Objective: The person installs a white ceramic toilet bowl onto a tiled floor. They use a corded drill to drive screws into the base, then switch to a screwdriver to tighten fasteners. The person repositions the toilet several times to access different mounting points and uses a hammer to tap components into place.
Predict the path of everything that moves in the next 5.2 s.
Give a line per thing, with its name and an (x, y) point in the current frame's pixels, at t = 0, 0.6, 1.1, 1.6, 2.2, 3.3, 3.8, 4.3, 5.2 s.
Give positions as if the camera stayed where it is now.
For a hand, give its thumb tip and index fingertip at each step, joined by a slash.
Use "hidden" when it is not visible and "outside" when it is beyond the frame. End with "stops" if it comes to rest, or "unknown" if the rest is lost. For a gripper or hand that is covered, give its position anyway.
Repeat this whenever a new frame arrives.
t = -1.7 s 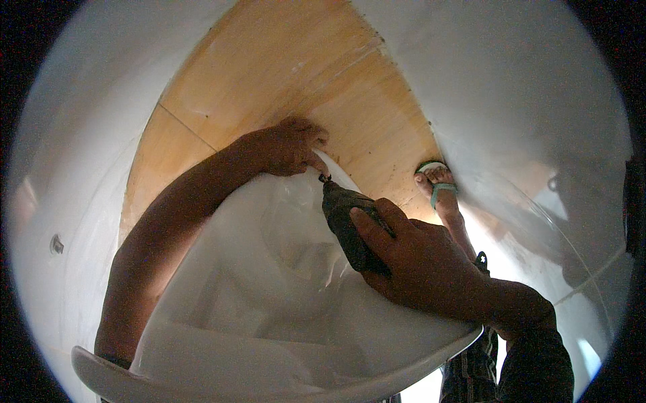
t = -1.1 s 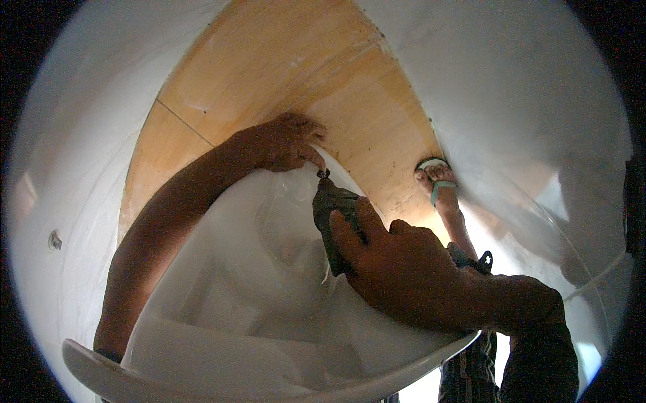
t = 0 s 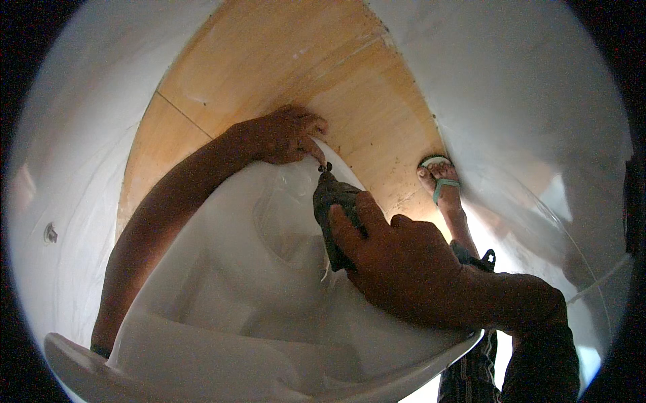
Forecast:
dark corded power drill: (339, 217) (339, 212) (372, 208) (537, 312) outside (197, 231) (193, 223) (196, 251) (196, 251)
left hand: (303, 154)/(317, 161) (305, 145)/(315, 135) (170, 180)/(177, 168) (310, 355)/(302, 349) (340, 397)/(351, 398) (344, 368)/(343, 355) (353, 348)/(351, 332) outside (355, 392)/(362, 385)
right hand: (364, 260)/(348, 210) (361, 256)/(350, 202) (394, 246)/(391, 198) (535, 322)/(553, 283) unknown

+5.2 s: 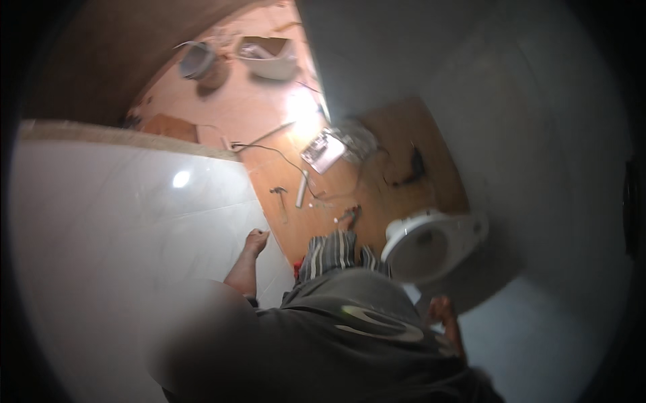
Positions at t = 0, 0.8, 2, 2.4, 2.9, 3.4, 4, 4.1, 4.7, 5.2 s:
left hand: (269, 232)/(263, 237) (241, 272)/(234, 278) (249, 217)/(244, 217) (254, 238)/(251, 239) (261, 251)/(259, 256) (220, 167)/(217, 171) (206, 118)/(204, 122) (206, 122)/(204, 126) (189, 99)/(189, 108) (189, 93)/(190, 103)
right hand: (432, 300)/(433, 306) (433, 344)/(435, 347) (373, 309)/(372, 314) (386, 288)/(388, 292) (425, 219)/(426, 221) (372, 225)/(374, 226) (295, 144)/(300, 149) (298, 136)/(301, 141) (303, 60)/(308, 65) (310, 62)/(314, 65)

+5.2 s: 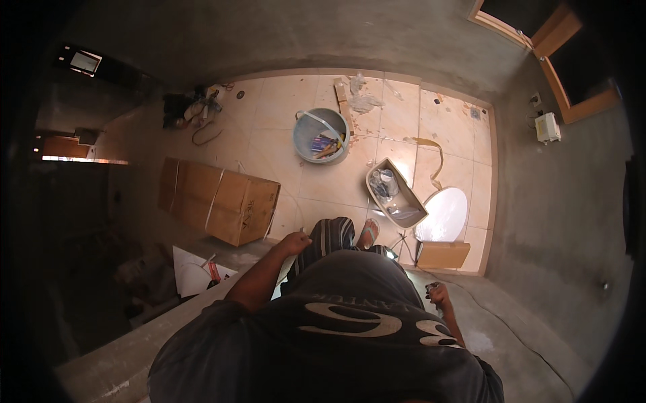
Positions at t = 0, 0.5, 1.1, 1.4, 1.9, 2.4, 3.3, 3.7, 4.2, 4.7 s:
long red-handled screwdriver: hidden hidden hidden hidden (326, 141) (310, 189) (271, 313) (277, 312) (279, 327) (287, 318)
left hand: (311, 241)/(306, 242) (307, 216)/(303, 218) (309, 214)/(302, 206) (316, 220)/(307, 214) (323, 202)/(308, 194) (292, 163)/(289, 158) (390, 273)/(394, 270) (397, 241)/(403, 228) (392, 316)/(396, 310) (409, 317)/(415, 308)
right hand: (426, 288)/(426, 289) (432, 255)/(432, 259) (332, 160)/(337, 159) (338, 159)/(342, 159) (329, 152)/(333, 152) (258, 161)/(268, 158) (269, 293)/(268, 289) (275, 300)/(274, 293) (282, 319)/(277, 314) (287, 315)/(282, 313)

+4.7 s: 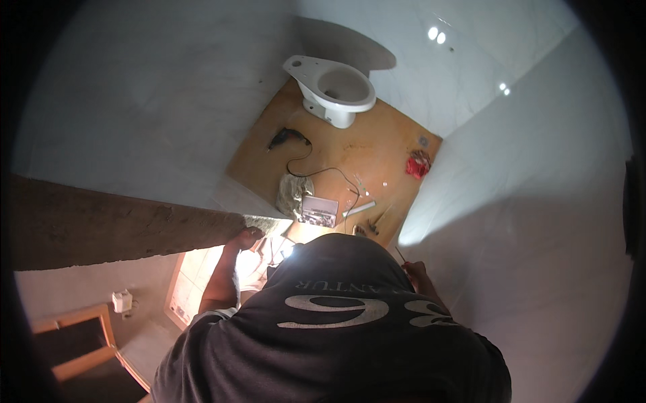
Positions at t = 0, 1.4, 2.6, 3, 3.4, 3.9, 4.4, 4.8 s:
long red-handled screwdriver: (404, 259) (322, 99) (307, 100) stops
left hand: (263, 233)/(259, 232) (295, 224)/(299, 233) (357, 165)/(350, 188) stops
right hand: (401, 264)/(406, 268) (327, 95)/(333, 95) (311, 95)/(311, 94) (311, 96)/(312, 95) (311, 96)/(312, 96) (314, 92)/(315, 91) stops

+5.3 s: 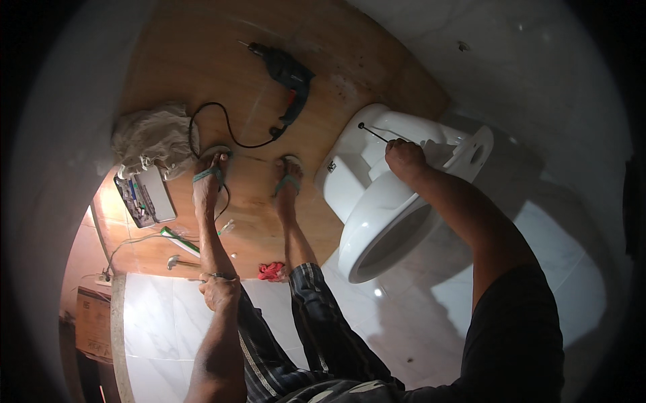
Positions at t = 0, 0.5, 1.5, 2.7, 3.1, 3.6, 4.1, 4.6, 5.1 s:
long red-handled screwdriver: (383, 139) (381, 142) (386, 140) (390, 137) (391, 137) (345, 123) hidden hidden hidden
claw hammer with wooden handle: (182, 263) (182, 263) (182, 263) (182, 263) (182, 263) (182, 263) (182, 263) (183, 264) (170, 271)
left hand: (235, 279)/(202, 279) (237, 279)/(201, 279) (234, 278)/(200, 278) (234, 281)/(198, 280) (234, 280)/(199, 279) (234, 274)/(207, 275) (196, 272)/(194, 276) (191, 261)/(189, 261) (176, 275)/(173, 274)
right hand: (397, 153)/(398, 147) (393, 158)/(394, 155) (398, 151)/(403, 152) (398, 148)/(409, 145) (398, 144)/(412, 148) (362, 132)/(367, 129) (216, 81)/(217, 70) (214, 95)/(211, 75) (207, 134)/(214, 122)

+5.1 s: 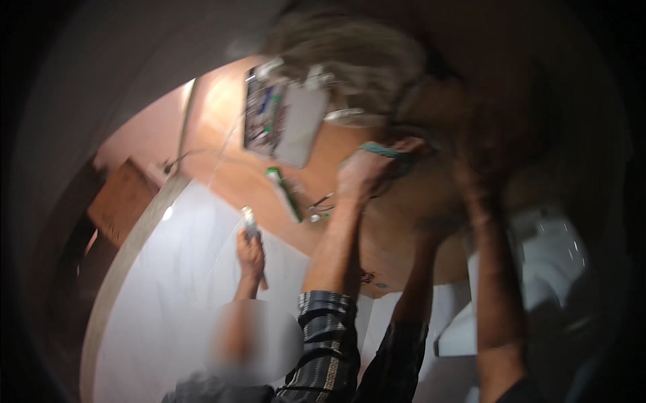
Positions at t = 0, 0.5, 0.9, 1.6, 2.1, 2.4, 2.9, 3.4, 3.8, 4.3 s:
claw hammer with wooden handle: (252, 237) (525, 165) (542, 245) (533, 226) (537, 228) (536, 226) (537, 227) (534, 223) (534, 223) (512, 229)
left hand: (252, 236)/(248, 231) (497, 178)/(500, 144) (548, 180)/(550, 158) (537, 171)/(549, 185) (536, 166)/(547, 186) (535, 165)/(547, 185) (533, 163)/(548, 185) (533, 164)/(547, 185) (532, 164)/(547, 183) (533, 197)/(535, 201)
right hand: (455, 118)/(463, 107) (453, 227)/(483, 193) (531, 227)/(525, 223) (528, 216)/(521, 216) (529, 215)/(523, 218) (528, 213)/(523, 217) (525, 210)/(523, 212) (526, 211)/(521, 214) (524, 206)/(521, 209) (496, 209)/(500, 210)

